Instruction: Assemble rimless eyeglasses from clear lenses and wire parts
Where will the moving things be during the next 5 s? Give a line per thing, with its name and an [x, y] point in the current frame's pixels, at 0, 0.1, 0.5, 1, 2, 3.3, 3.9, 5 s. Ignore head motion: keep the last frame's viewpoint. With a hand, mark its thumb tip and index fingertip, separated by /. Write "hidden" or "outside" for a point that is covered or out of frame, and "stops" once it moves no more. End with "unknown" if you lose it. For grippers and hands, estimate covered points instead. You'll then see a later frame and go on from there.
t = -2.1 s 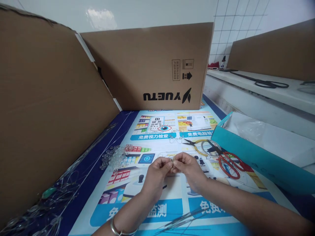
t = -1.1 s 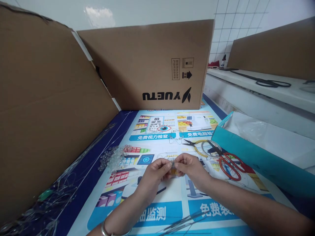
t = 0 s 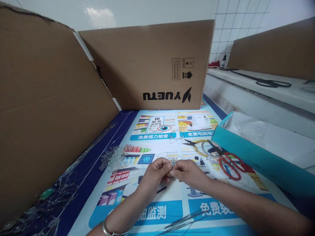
small clear bead piece with wire: [172, 166] [172, 166] [172, 166] [171, 167] [172, 165] [186, 156] stops
left hand: [173, 164]/[172, 168] [173, 163]/[172, 168] [172, 163]/[170, 167] [171, 163]/[169, 169] [171, 162]/[169, 166] [184, 212]/[184, 206] [186, 210]/[183, 207] [186, 217]/[183, 210]
right hand: [172, 173]/[175, 177] [173, 173]/[176, 177] [174, 175]/[177, 178] [174, 175]/[177, 179] [173, 166]/[176, 169] [188, 158]/[190, 161] stops

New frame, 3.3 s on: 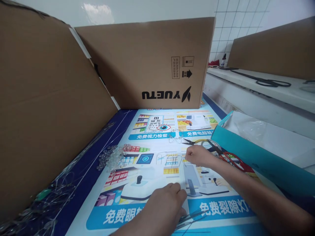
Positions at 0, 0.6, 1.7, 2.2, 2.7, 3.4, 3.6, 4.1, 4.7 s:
small clear bead piece with wire: [185, 156] [185, 157] [184, 157] [182, 158] [179, 174] hidden hidden hidden hidden
thin metal wire pin: hidden hidden hidden hidden [177, 182] [173, 177] [169, 189] [164, 209] [172, 177]
left hand: [183, 212]/[183, 206] [185, 210]/[182, 207] [185, 217]/[182, 211] [183, 220]/[185, 216] [172, 195]/[171, 201] [168, 191]/[167, 199] [166, 208]/[168, 215] [156, 214]/[159, 223] [163, 187]/[166, 193]
right hand: [188, 158]/[189, 161] [188, 158]/[189, 160] [186, 158]/[189, 160] [185, 158]/[189, 161] [181, 174]/[183, 178] [185, 187]/[183, 189] [189, 207]/[190, 204] [198, 230]/[197, 218] [180, 189]/[178, 192]

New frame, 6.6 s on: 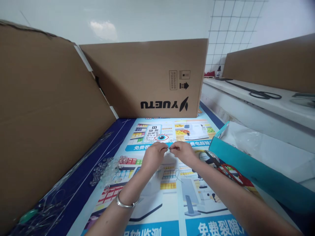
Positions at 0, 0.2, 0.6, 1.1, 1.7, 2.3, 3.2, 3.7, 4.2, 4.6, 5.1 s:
left hand: [166, 149]/[169, 149] [167, 149]/[169, 149] [170, 148]/[168, 149] [171, 148]/[169, 149] [171, 149]/[169, 150] [172, 150]/[169, 151] [171, 151]/[169, 151] [170, 149]/[169, 151] [170, 147]/[168, 149] [167, 145]/[164, 147] [166, 145]/[167, 146]
right hand: [172, 150]/[170, 151] [171, 149]/[170, 149] [172, 148]/[171, 148] [172, 147]/[172, 147] [173, 148]/[172, 148] [173, 148]/[172, 148] [172, 148]/[172, 149] [170, 150]/[172, 149] [171, 149]/[171, 150] [200, 153]/[201, 156] unknown

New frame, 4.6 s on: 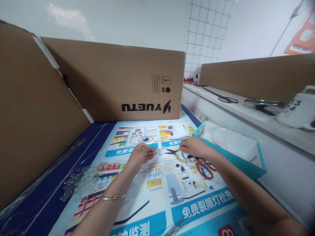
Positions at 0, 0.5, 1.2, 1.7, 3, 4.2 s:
yellow-handled pliers: [181, 154] [179, 151] [175, 146] [174, 149] [166, 159] [165, 159]
small clear bead piece with wire: [157, 151] [158, 150] [156, 150] [155, 149] [153, 160] [153, 161]
left hand: [152, 145]/[149, 148] [151, 145]/[152, 146] [150, 143]/[151, 147] [150, 143]/[151, 146] [153, 154]/[153, 157] [153, 154]/[153, 157]

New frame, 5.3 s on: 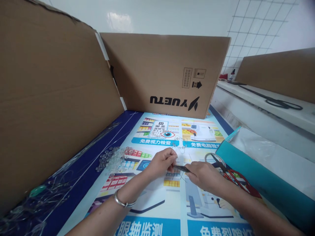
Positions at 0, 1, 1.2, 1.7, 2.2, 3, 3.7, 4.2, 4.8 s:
left hand: [177, 156]/[176, 159] [178, 156]/[177, 159] [177, 156]/[177, 159] [176, 157]/[176, 160] [177, 158]/[175, 161] [175, 156]/[174, 158] [177, 160]/[176, 162] [178, 161]/[176, 163] [179, 163]/[177, 165]
right hand: [189, 173]/[190, 173] [188, 173]/[192, 184] [188, 173]/[192, 182] [189, 172]/[193, 177] [189, 172]/[190, 174] [189, 170]/[185, 162] [191, 171]/[183, 164] stops

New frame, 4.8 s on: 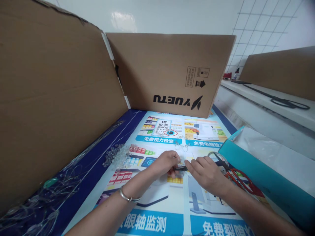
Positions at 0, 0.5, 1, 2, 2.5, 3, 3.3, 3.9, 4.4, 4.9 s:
yellow-handled pliers: [190, 168] [190, 168] [191, 172] [190, 169] [197, 160] [197, 167] [198, 165] stops
small clear bead piece with wire: [179, 163] [179, 162] [181, 163] [178, 159] [179, 153] [189, 162] stops
left hand: [182, 160]/[180, 163] [182, 158]/[180, 161] [180, 159]/[181, 163] [179, 153]/[181, 155] [180, 151]/[181, 153] [189, 161]/[189, 163] [189, 161]/[187, 164] [186, 161]/[185, 163] [188, 163]/[187, 165] [189, 163]/[187, 166]
right hand: [194, 169]/[185, 164] [195, 169]/[187, 163] [191, 173]/[191, 173] [190, 170]/[190, 170] [193, 160]/[193, 164] [191, 165]/[192, 168] [192, 163]/[194, 167] stops

